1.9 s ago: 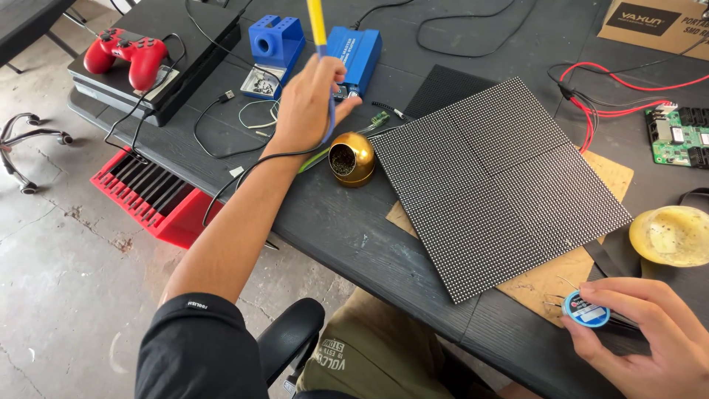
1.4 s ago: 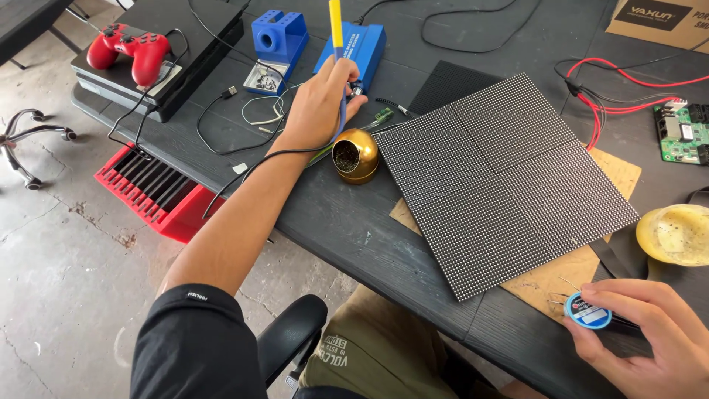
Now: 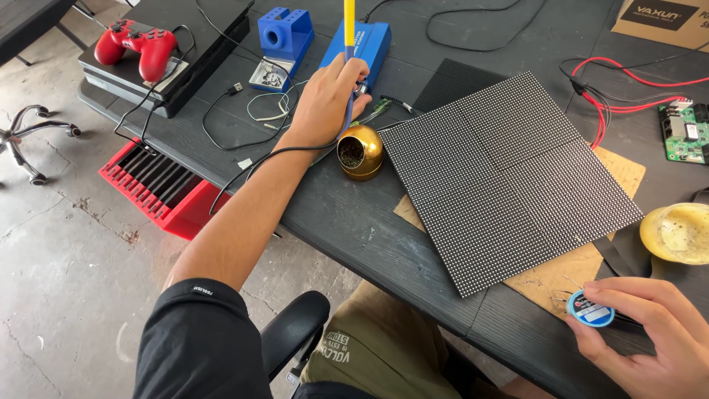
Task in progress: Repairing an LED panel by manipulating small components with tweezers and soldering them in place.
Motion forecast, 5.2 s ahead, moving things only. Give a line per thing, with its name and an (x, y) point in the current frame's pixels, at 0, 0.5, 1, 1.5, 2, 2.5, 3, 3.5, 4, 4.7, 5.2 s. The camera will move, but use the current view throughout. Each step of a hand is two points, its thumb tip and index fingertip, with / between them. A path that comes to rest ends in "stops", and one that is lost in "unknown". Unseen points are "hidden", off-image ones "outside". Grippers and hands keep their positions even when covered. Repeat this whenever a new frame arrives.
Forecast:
blue and yellow soldering iron: (350, 55) (351, 56) (340, 51) (345, 52) (349, 56) (293, 37) (181, 135) (268, 162) (276, 154) (265, 150) (266, 148)
small blue spool of solder wire: (592, 308) (592, 308) (593, 308) (591, 308) (592, 310) (597, 305) (603, 290) (608, 278) (596, 286) (590, 286) (589, 292)
left hand: (367, 101)/(363, 79) (365, 100)/(363, 79) (365, 95)/(358, 74) (368, 98)/(360, 78) (366, 97)/(361, 81) (315, 54)/(311, 26) (187, 119)/(200, 125) (284, 151)/(299, 151) (293, 144)/(308, 151) (285, 145)/(306, 156) (282, 144)/(300, 151)
right hand: (571, 312)/(592, 290) (570, 313)/(595, 290) (572, 315)/(594, 290) (569, 314)/(592, 289) (569, 316)/(593, 291) (576, 306)/(601, 280) (584, 292)/(611, 263) (588, 285)/(618, 255) (579, 287)/(601, 262) (577, 285)/(597, 262) (574, 289)/(595, 268)

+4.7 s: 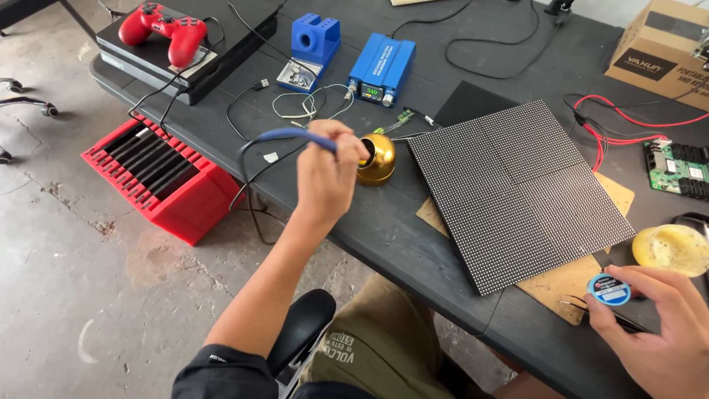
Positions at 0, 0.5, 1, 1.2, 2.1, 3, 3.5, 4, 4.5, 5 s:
blue and yellow soldering iron: (322, 142) (324, 140) (320, 137) (264, 157) (561, 151) (582, 185) stops
small blue spool of solder wire: (608, 289) (609, 294) (609, 301) (613, 299) (632, 291) (653, 287) stops
left hand: (345, 139)/(358, 151) (341, 137)/(354, 146) (336, 132)/(350, 142) (290, 130)/(304, 130) (590, 155)/(574, 161) (601, 196)/(596, 199) stops
right hand: (595, 289)/(616, 268) (595, 292)/(616, 273) (596, 297)/(616, 280) (592, 300)/(621, 279) (613, 298)/(639, 274) (632, 292)/(665, 273) (629, 293)/(662, 275) stops

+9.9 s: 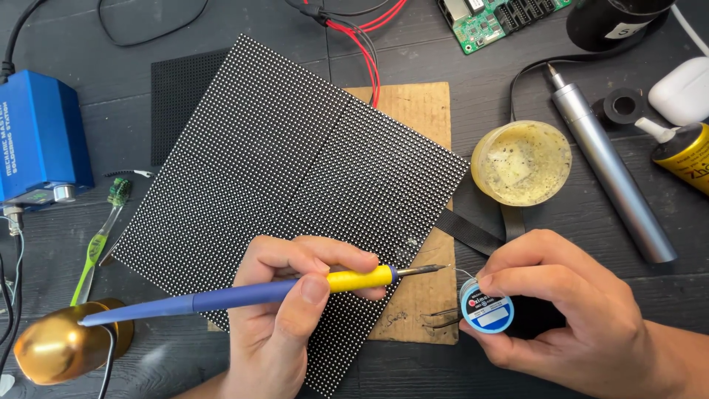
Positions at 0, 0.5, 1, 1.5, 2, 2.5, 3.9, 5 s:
blue and yellow soldering iron: (266, 293) (273, 310) (270, 315) (251, 344) (269, 308) (270, 300) (272, 300) (238, 330)
small blue spool of solder wire: (486, 307) (482, 305) (482, 304) (483, 315) (484, 316) (483, 314) (485, 313) (486, 273)
left hand: (317, 276)/(318, 270) (329, 293)/(331, 290) (328, 298)/(328, 292) (312, 321)/(315, 318) (313, 289)/(322, 289) (316, 280)/(326, 280) (322, 281)/(327, 281) (285, 311)/(304, 286)
right hand: (469, 320)/(488, 285) (464, 317)/(485, 283) (463, 315)/(485, 281) (462, 333)/(485, 299) (467, 336)/(489, 299) (465, 332)/(489, 293) (467, 330)/(491, 292) (484, 281)/(475, 266)

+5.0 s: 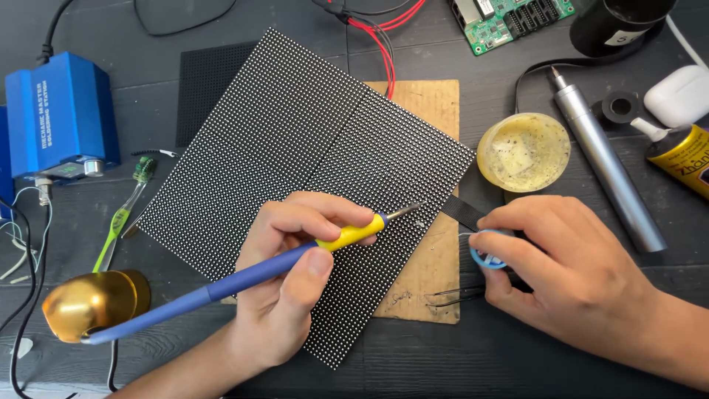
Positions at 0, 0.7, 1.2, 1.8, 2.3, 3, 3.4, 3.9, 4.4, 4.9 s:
blue and yellow soldering iron: (275, 266) (252, 281) (257, 295) (293, 273) (304, 270) (291, 276) (290, 285) (310, 279) (321, 281) (327, 284)
small blue spool of solder wire: (490, 249) (467, 246) (452, 245) (452, 245) (452, 245) (452, 245) (452, 245) hidden hidden hidden
black curved tweezers: (476, 293) (476, 293) (459, 245) (453, 228) (447, 219) (467, 238) (480, 234) (454, 257) (446, 250) (445, 249)
left hand: (316, 252)/(332, 235) (296, 262)/(312, 259) (298, 272)/(309, 265) (311, 258)/(333, 261) (321, 255)/(344, 261) (321, 256)/(325, 259) (315, 264)/(329, 264) (328, 274)/(337, 270) (340, 278)/(343, 271) (353, 279)/(344, 270)
right hand: (488, 256)/(480, 240) (450, 304)/(446, 282) (473, 245)/(460, 227) (464, 245)/(440, 222) (455, 240)/(437, 224) (497, 226)/(469, 228) (467, 251)/(448, 222) (442, 269)/(437, 232) (435, 264)/(431, 230) (437, 264)/(433, 230)

